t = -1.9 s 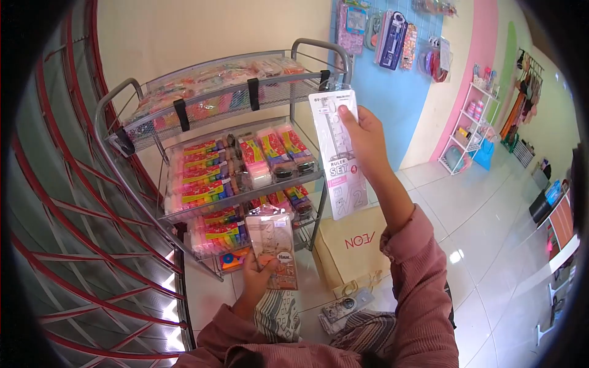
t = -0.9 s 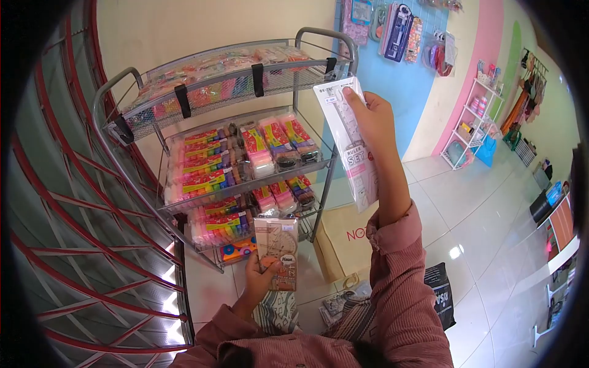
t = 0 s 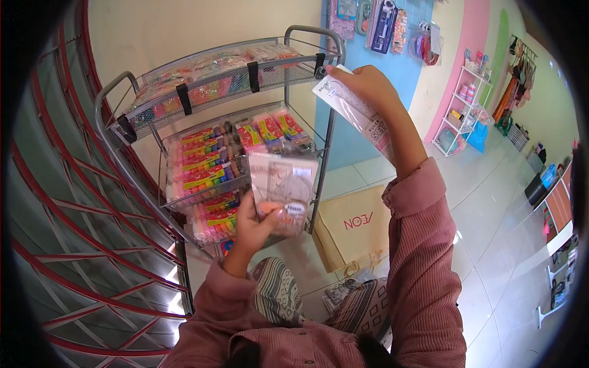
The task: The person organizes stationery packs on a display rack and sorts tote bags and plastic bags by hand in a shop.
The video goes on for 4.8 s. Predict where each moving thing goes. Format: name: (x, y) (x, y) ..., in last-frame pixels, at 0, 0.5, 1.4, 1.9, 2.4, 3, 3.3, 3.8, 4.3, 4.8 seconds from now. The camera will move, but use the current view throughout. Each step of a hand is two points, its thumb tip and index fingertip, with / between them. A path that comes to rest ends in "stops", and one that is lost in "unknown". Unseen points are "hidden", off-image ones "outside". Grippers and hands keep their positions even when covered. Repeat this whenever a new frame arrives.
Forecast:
white and pink ruler set pack: (359, 112) (317, 129) hidden hidden hidden hidden hidden hidden hidden hidden
orange cartoon ruler set pack: (281, 193) (264, 176) (328, 136) (309, 143) stops
gray astronaut ruler set pack: (344, 292) (344, 292) (344, 292) (344, 292) (351, 282) (356, 300) (354, 301) (350, 296) (358, 294) (355, 294)
left hand: (280, 211)/(271, 190) (271, 185)/(261, 175) (329, 157)/(322, 144) (317, 242)/(317, 240) (337, 296)/(332, 283) (351, 301)/(345, 290) (350, 290)/(346, 286) (346, 301)/(349, 284) (357, 304)/(364, 294) (384, 328)/(386, 327)
right hand: (329, 70)/(348, 93) (346, 92)/(352, 96) (328, 72)/(328, 85) (366, 156)/(368, 153) (371, 285)/(372, 296) (363, 295)/(366, 294) (362, 294)/(364, 292) (395, 336)/(407, 337) (416, 330)/(435, 328) (391, 339)/(407, 341)

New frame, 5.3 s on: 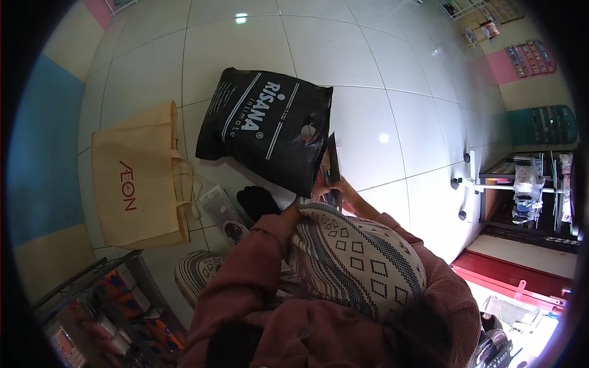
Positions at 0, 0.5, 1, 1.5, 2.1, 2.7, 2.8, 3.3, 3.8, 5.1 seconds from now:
salmon pink toothbrush pack: hidden (413, 135) hidden hidden outside hidden hidden hidden hidden hidden
bright pink toothbrush pack: hidden (382, 152) hidden outside outside outside outside outside hidden hidden
yellow toothbrush packs: hidden (359, 176) (120, 342) outside (234, 366) outside outside outside outside outside
left hand: (327, 181)/(324, 172) (353, 205)/(352, 177) outside/(111, 355) outside outside outside outside outside outside outside
right hand: (329, 183)/(325, 174) (406, 143)/(403, 140) (74, 218)/(38, 125) unknown

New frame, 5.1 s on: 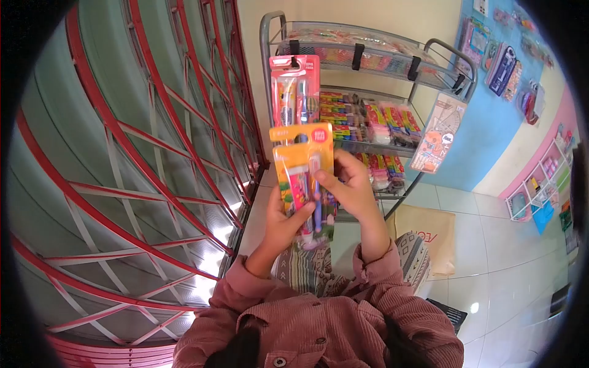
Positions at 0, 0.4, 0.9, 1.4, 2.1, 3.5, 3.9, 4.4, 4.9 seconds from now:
gray astronaut ruler set pack: hidden hidden hidden (382, 298) (371, 302) (356, 253) (349, 249) (352, 252) (365, 191)
yellow toothbrush packs: (306, 184) (361, 117) (354, 108) stops
left hand: (312, 204)/(299, 179) (309, 165)/(287, 139) (314, 186)/(267, 165) (372, 289)/(370, 278) (381, 292)/(375, 288) (345, 252)/(353, 251) (339, 246)/(345, 241) (342, 252)/(349, 248) (351, 199)/(351, 183)
right hand: (322, 165)/(323, 155) (373, 93)/(368, 93) (375, 118)/(379, 110) (412, 272)/(410, 279) (387, 296)/(381, 297) (430, 94)/(433, 98) (429, 96)/(432, 87) (429, 98)/(423, 79) (390, 169)/(394, 163)

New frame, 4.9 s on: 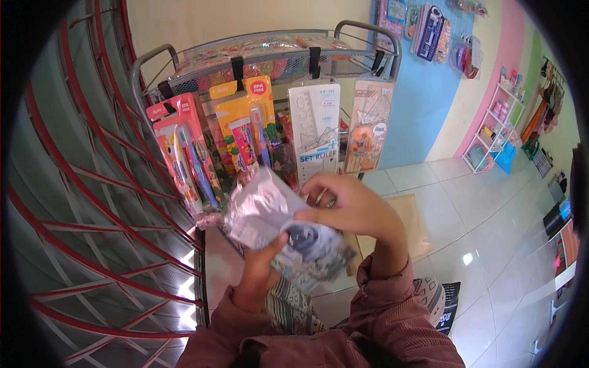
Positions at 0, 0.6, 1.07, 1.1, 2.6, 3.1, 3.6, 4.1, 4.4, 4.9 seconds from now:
gray astronaut ruler set pack: (290, 230) (345, 150) (331, 153) (332, 153) (295, 159) stops
cat ruler set pack: hidden (285, 248) (287, 252) (287, 251) (335, 156) (335, 153) (337, 155) (282, 162) (283, 172) (251, 156)
blue unicorn ruler set pack: hidden (297, 284) (293, 288) (293, 288) (256, 233) (256, 233) (255, 241) (242, 251) (236, 255) (245, 248)
left hand: (281, 238)/(278, 217) (271, 238)/(274, 216) (275, 246)/(279, 222) (275, 246)/(279, 223) (247, 222)/(243, 205) (247, 223)/(239, 210) (246, 230)/(242, 219) (230, 240)/(225, 228) (221, 244)/(217, 231) (234, 244)/(232, 227)
right hand: (312, 196)/(315, 187) (356, 117)/(354, 125) (347, 113)/(344, 74) (346, 113)/(341, 73) (346, 109)/(351, 92) (345, 109)/(343, 77) (340, 104)/(333, 69) (266, 99)/(264, 64) (261, 114)/(259, 83) (303, 153)/(301, 140)

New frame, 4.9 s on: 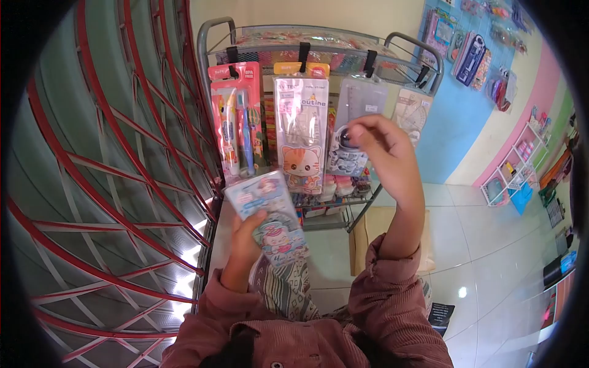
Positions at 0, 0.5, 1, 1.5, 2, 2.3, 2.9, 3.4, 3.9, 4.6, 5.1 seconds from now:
blue unicorn ruler set pack: (269, 219) (371, 147) (377, 154) (378, 142) (355, 136) (355, 136) (355, 136) (355, 136) (355, 136) (355, 136) hidden
beige AEON tote bag: (382, 235) (382, 235) (382, 235) (382, 235) (382, 235) (382, 235) (382, 235) (382, 235) (382, 235) (471, 250) (449, 236)
black RISANA plastic bag: (441, 317) (441, 317) (441, 317) (441, 317) hidden hidden hidden hidden hidden (412, 334) (417, 329)
gray metal display rack: (315, 133) (315, 133) (315, 133) (315, 133) (315, 133) (315, 133) (309, 131) (305, 132) (277, 128) stops
left hand: (262, 211)/(262, 196) (310, 199)/(316, 193) (306, 215)/(313, 212) (294, 225)/(301, 223) (278, 223)/(283, 221) (223, 204)/(220, 195) (235, 188)/(234, 183) (230, 178)/(228, 171) (238, 186)/(231, 179) (393, 249)/(399, 247) (402, 210)/(398, 205)
right hand: (350, 136)/(349, 126) (387, 85)/(377, 98) (382, 81)/(380, 105) (384, 68)/(381, 87) (389, 91)/(398, 102) (441, 129)/(442, 129) (392, 171)/(390, 162) (398, 188)/(395, 175) (415, 190)/(410, 181) (410, 320)/(419, 326) (442, 315)/(444, 308)

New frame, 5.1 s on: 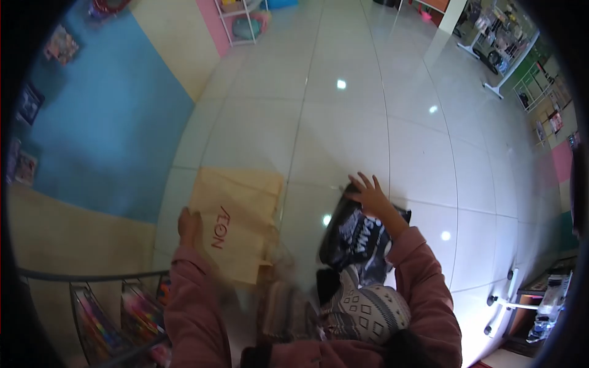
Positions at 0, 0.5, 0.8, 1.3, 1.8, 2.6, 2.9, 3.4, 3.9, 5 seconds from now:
beige AEON tote bag: (235, 224) hidden hidden hidden hidden hidden hidden hidden outside outside
black RISANA plastic bag: (362, 237) (386, 54) hidden hidden hidden hidden outside outside outside outside
left hand: (195, 212)/(189, 212) (169, 188)/(142, 130) unknown
right hand: (362, 202)/(353, 194) (446, 37)/(427, 10) unknown

